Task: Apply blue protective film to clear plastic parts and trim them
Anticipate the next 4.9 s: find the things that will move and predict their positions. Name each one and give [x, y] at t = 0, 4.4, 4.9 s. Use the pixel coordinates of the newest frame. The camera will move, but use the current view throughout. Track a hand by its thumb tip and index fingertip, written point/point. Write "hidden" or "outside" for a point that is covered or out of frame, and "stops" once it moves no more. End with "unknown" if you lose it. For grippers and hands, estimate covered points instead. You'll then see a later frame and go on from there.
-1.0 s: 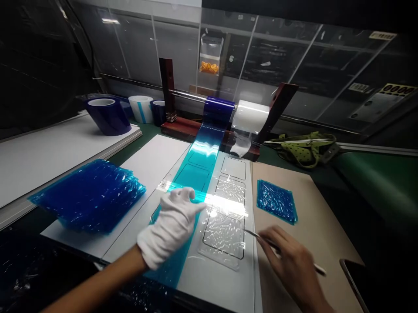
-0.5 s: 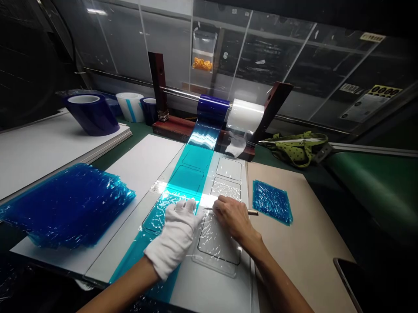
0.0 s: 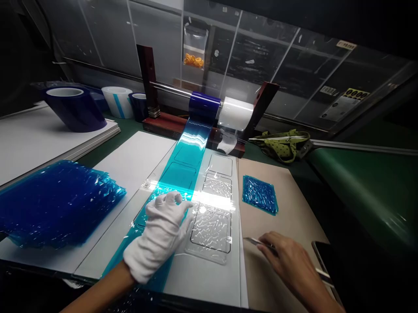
craft knife with pale handle: [287, 258] [287, 206] [191, 188]
cut sheet of blue film: [153, 224] [165, 210] [165, 210]
left hand: [193, 214]/[195, 205] [153, 215]/[152, 201] [140, 202]/[157, 181]
right hand: [260, 242]/[258, 245] [282, 199]/[279, 202] [174, 182]/[171, 188]

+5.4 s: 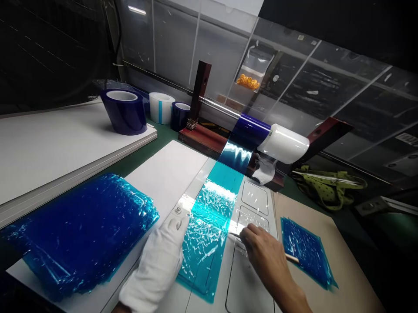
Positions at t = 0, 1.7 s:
craft knife with pale handle: [265, 248] [366, 270]
left hand: [172, 235]/[191, 212] [259, 292]/[267, 255]
right hand: [249, 236]/[243, 243] [349, 257]/[343, 262]

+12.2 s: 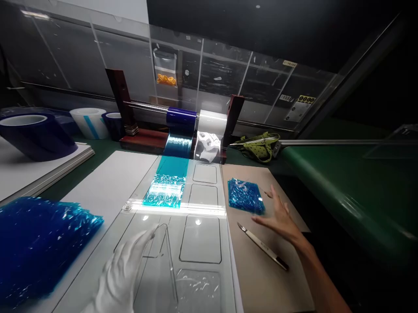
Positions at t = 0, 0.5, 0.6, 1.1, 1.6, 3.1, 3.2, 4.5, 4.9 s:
craft knife with pale handle: [263, 246] [263, 246] [265, 247] outside outside outside outside [280, 254] [280, 254]
clear plastic panel: hidden hidden [181, 283] outside outside [218, 299] [217, 298] [176, 252] [179, 237]
right hand: [253, 216]/[271, 185] [249, 230]/[250, 235] [254, 232]/[251, 238] outside outside outside outside [213, 248]/[210, 206] [214, 241]/[222, 199]

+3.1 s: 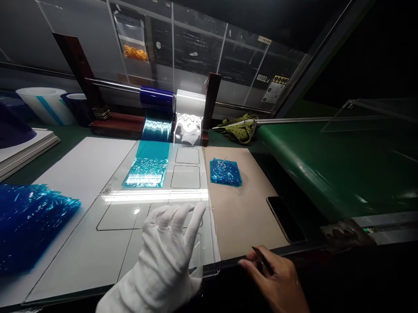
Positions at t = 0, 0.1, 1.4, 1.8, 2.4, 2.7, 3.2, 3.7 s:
craft knife with pale handle: [264, 262] [266, 254] [250, 213] stops
clear plastic panel: [189, 241] [189, 241] [157, 220] [159, 208] [144, 217] [177, 227] [174, 232] [176, 237]
small clear plastic offcut: hidden hidden hidden hidden [232, 172] [222, 213] [212, 222] [211, 229]
right hand: [244, 255]/[250, 266] [248, 250]/[257, 262] [192, 214]/[187, 178] [193, 209]/[199, 172] [233, 153]/[231, 159] [241, 195]/[237, 201] [218, 214]/[209, 220] [213, 224]/[207, 232]

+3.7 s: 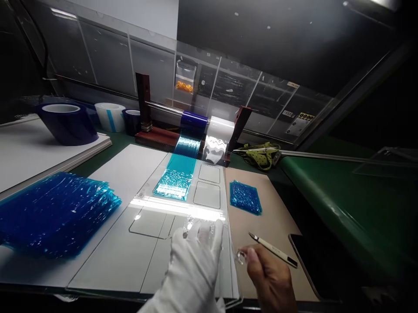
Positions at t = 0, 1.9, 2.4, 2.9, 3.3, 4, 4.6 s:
craft knife with pale handle: [273, 250] [273, 250] [262, 262] [242, 284] [258, 301] outside [318, 305]
clear plastic panel: [206, 256] hidden hidden [221, 277] [246, 294] outside [270, 282]
right hand: [247, 251]/[237, 258] [310, 284]/[303, 281] [263, 245]/[253, 246] outside/[240, 301] outside outside [290, 302]/[295, 295]

